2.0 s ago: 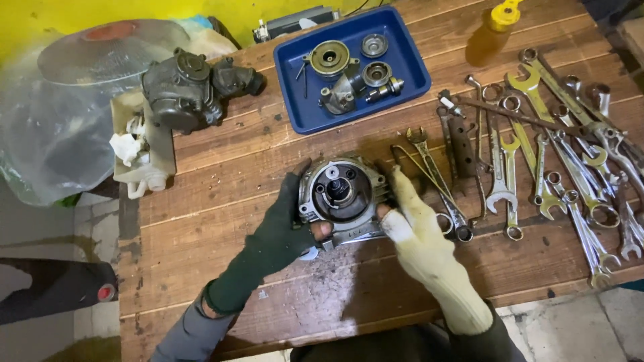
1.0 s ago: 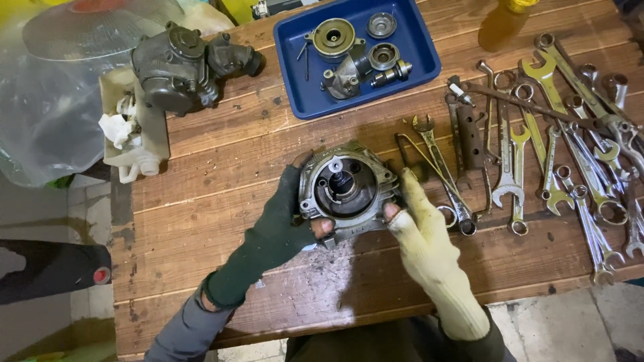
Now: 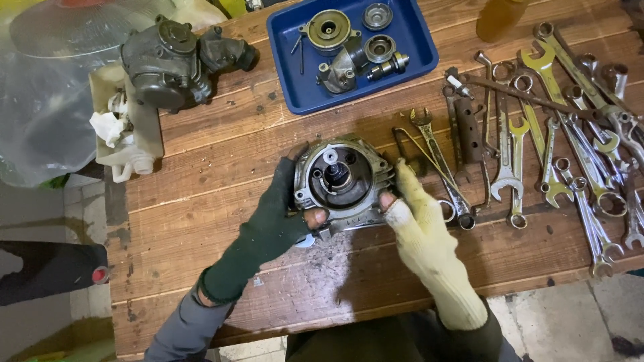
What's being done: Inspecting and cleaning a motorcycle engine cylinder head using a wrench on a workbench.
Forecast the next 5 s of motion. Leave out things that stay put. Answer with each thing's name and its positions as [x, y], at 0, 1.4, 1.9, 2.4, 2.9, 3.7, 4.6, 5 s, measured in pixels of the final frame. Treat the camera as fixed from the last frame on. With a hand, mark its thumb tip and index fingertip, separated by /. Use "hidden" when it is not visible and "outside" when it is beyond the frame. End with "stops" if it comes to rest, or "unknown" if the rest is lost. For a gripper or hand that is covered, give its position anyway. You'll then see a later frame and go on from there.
gray finned metal cylinder head: [340, 183] [316, 183] [306, 181] [301, 179] [295, 169] [288, 180] [283, 185] [267, 181]
left hand: [335, 209]/[310, 140] [293, 204]/[286, 137] [276, 205]/[277, 137] [262, 215]/[256, 130] [278, 195]/[252, 129] [265, 200]/[252, 135] [237, 204]/[232, 154] [249, 208]/[212, 156]
right hand: [380, 193]/[395, 161] [370, 191]/[391, 154] [346, 198]/[367, 151] [339, 196]/[353, 149] [312, 191]/[337, 145] [330, 181]/[334, 151] [308, 162]/[314, 144] [302, 166]/[305, 137]

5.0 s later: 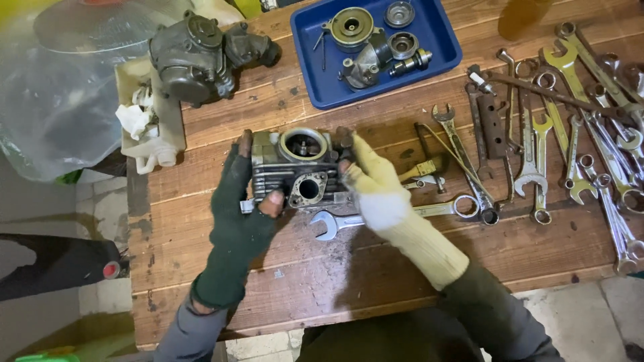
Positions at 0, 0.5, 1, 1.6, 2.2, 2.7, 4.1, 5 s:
gray finned metal cylinder head: [296, 168] [343, 150] [334, 147] [324, 142] [323, 139] [332, 132] [299, 154] [289, 152]
left hand: [279, 194]/[243, 143] [286, 153]/[311, 133] [289, 146]/[310, 124] [299, 166]/[277, 124] [292, 159]/[274, 119] [304, 147]/[268, 99] [279, 189]/[254, 129] [256, 184]/[237, 124]
right hand: [332, 153]/[332, 126] [366, 142]/[379, 80] [348, 144]/[355, 88] [349, 135]/[357, 90] [354, 137]/[359, 92] [353, 137]/[362, 86] [354, 162]/[348, 130] [345, 163]/[339, 136]

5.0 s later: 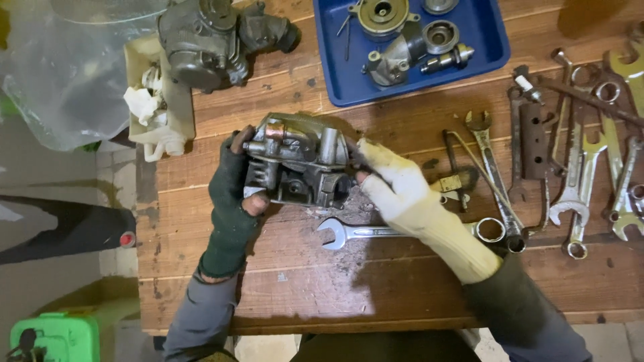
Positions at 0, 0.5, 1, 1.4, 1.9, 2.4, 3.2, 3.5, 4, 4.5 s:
gray finned metal cylinder head: [300, 161] [303, 164] [309, 170] [307, 169] [299, 166] [321, 172] [343, 155] [353, 146] [358, 148] [360, 146]
left hand: [261, 197]/[246, 127] [276, 214]/[249, 142] [288, 224]/[255, 156] [284, 220]/[250, 148] [274, 211]/[240, 146] [307, 222]/[271, 161] [343, 184]/[308, 128] [349, 172]/[316, 117] [372, 174]/[339, 121] [367, 180]/[345, 117]
right hand: [361, 175]/[356, 145] [361, 173]/[357, 138] [377, 171]/[376, 132] [374, 165]/[377, 133] [372, 163]/[375, 134] [371, 170]/[365, 143] [393, 166]/[396, 132] [400, 161]/[404, 127] [398, 156]/[398, 126] [396, 153]/[398, 123]

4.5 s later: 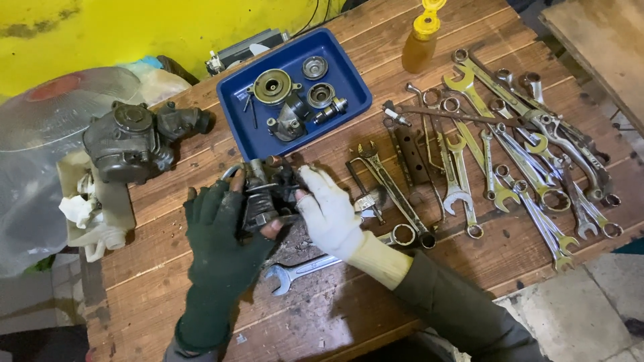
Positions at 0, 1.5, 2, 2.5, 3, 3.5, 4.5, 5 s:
left hand: [276, 221]/[240, 176] [261, 181]/[250, 153] [262, 179]/[254, 152] [238, 190]/[222, 154] [373, 296]/[365, 248] [375, 286]/[371, 245] [264, 194]/[264, 156] [259, 187]/[261, 154]
right hand: [302, 192]/[301, 167] [301, 194]/[300, 171] [301, 193]/[300, 169] [301, 194]/[298, 169] [302, 196]/[301, 169] [303, 193]/[301, 170] [304, 194]/[311, 156] [303, 194]/[303, 168]

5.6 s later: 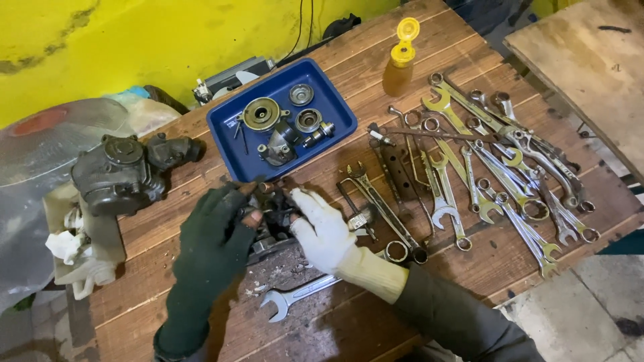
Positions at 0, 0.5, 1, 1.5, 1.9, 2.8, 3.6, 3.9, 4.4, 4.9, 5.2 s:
gray finned metal cylinder head: [264, 218] [264, 222] [263, 222] [263, 222] [263, 223] [270, 229] [262, 239] [265, 236] [273, 253] [266, 271] [255, 280]
left hand: [253, 212]/[253, 195] [256, 211]/[250, 193] [256, 209]/[250, 195] [253, 211]/[248, 196] [256, 209]/[248, 199] [256, 212]/[246, 205] [271, 267]/[237, 197] [279, 260]/[239, 206] [289, 277]/[268, 233] [290, 301]/[260, 261] [282, 317]/[246, 280]
right hand: [295, 216]/[293, 191] [296, 215]/[291, 193] [296, 215]/[291, 192] [297, 215]/[293, 193] [296, 214]/[292, 192] [296, 212]/[293, 190] [454, 245]/[445, 226] [447, 279]/[433, 256] [447, 275]/[439, 251] [444, 282]/[442, 260] [356, 302]/[358, 259]

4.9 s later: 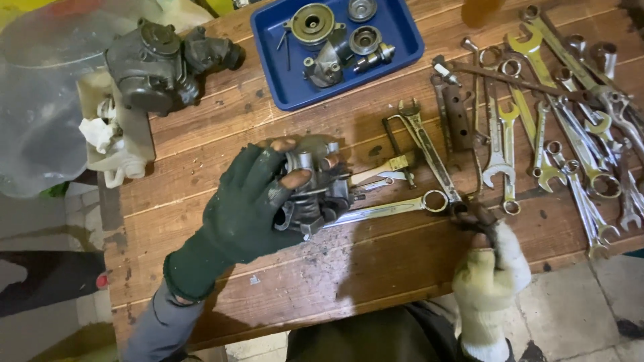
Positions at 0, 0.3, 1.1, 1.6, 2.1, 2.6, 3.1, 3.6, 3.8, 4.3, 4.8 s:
gray finned metal cylinder head: [307, 186] [295, 193] [278, 194] [270, 192] [265, 196] [267, 169] [268, 173] [264, 168] stops
left hand: [325, 222]/[305, 174] [314, 236]/[288, 190] [265, 243]/[250, 190] [250, 253]/[194, 155] [257, 241]/[231, 166] [269, 226]/[242, 169] [269, 227]/[252, 168] [272, 211]/[238, 166] [264, 212]/[236, 161] [257, 218]/[235, 148] [256, 214]/[242, 157]
right hand: [485, 240]/[487, 218] [383, 241]/[395, 201] [324, 225]/[327, 192] [318, 237]/[329, 188] [309, 249]/[326, 202] [320, 203]/[319, 156] [318, 203]/[317, 159] [372, 197]/[383, 164] [378, 209]/[390, 184] [358, 217]/[367, 198] [360, 221]/[366, 205]

